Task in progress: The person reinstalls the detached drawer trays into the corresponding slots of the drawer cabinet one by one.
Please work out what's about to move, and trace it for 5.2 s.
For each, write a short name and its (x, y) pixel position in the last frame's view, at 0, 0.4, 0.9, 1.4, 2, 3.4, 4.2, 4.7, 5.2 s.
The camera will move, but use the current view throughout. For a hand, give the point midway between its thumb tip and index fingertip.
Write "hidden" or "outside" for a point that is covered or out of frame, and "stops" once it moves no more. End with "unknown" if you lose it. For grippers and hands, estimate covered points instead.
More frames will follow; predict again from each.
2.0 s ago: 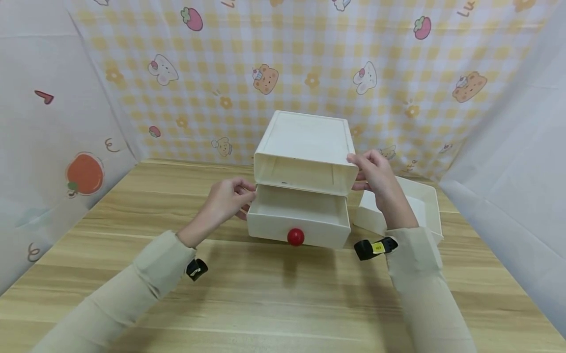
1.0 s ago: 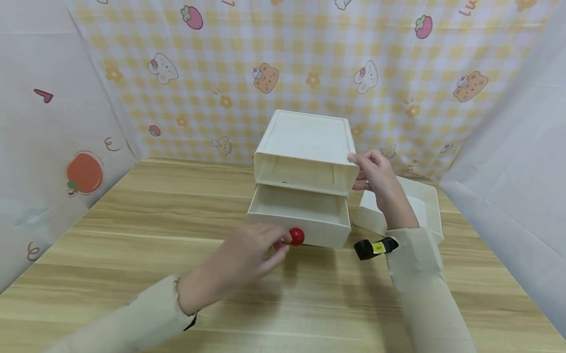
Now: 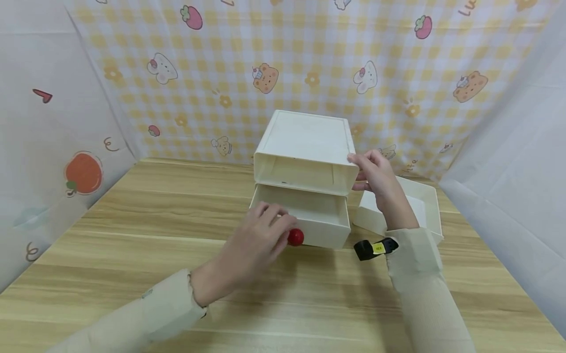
cream drawer with red knob: (300, 219) (300, 219) (302, 215) (303, 210) (303, 207) (304, 204) (300, 201) stops
left hand: (289, 231) (279, 219) (284, 212) (287, 202) (288, 199) (296, 210) (258, 129) (261, 136) (262, 137)

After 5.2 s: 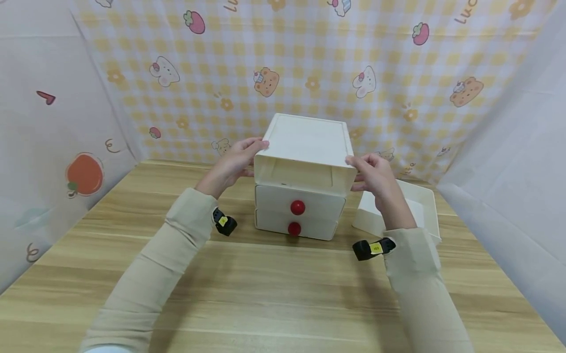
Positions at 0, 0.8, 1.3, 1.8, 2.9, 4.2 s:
cream drawer with red knob: (409, 211) (409, 211) (409, 211) (409, 211) (396, 214) (396, 214)
right hand: (347, 162) (343, 155) (343, 152) (350, 154) (440, 226) (437, 228)

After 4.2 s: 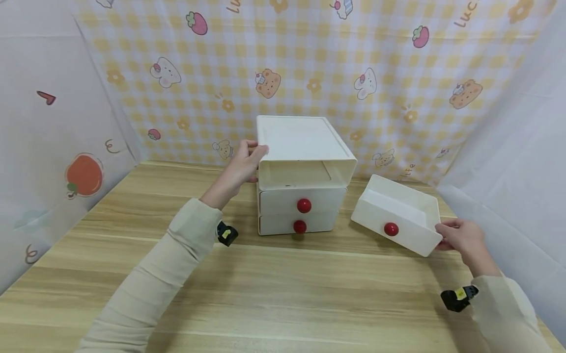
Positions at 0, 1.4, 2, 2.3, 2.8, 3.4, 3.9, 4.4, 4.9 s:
cream drawer cabinet: (303, 171) (302, 171) (303, 171) (302, 171) (301, 170) (300, 169) (297, 160) (298, 153) (301, 146)
cream drawer with red knob: (397, 215) (410, 230) (421, 242) (420, 245) (404, 240) (383, 234) (365, 229) (340, 225) (318, 221)
right hand: (438, 229) (464, 246) (484, 261) (489, 263) (473, 257) (451, 249) (430, 241) (405, 233) (382, 228)

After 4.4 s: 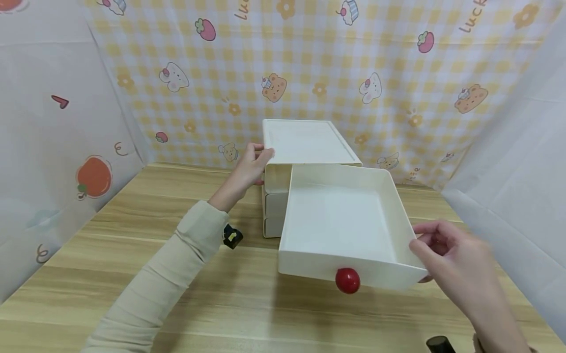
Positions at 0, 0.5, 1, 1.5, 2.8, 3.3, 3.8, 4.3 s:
cream drawer with red knob: (346, 227) (324, 224) (321, 218) (323, 214) (321, 198) stops
right hand: (411, 237) (388, 231) (379, 224) (381, 215) (365, 181) (361, 176) (360, 169) (352, 183)

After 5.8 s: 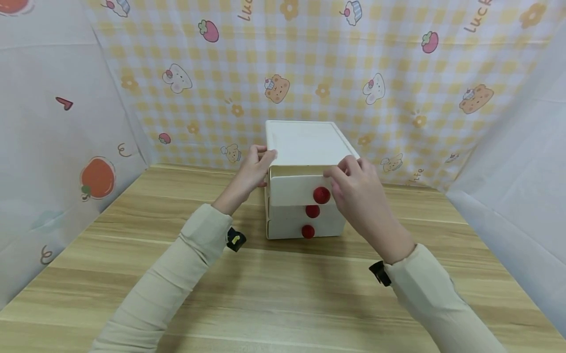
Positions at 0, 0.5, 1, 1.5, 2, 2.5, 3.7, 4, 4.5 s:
cream drawer with red knob: (317, 189) (317, 185) (317, 184) (316, 183) (318, 181) (318, 180) (319, 172) stops
left hand: (268, 149) (268, 149) (268, 148) (267, 148) (268, 148) (263, 153) (268, 187) (270, 186) (270, 192)
right hand: (329, 180) (326, 174) (333, 172) (320, 197) (316, 195) (320, 194) (351, 196) stops

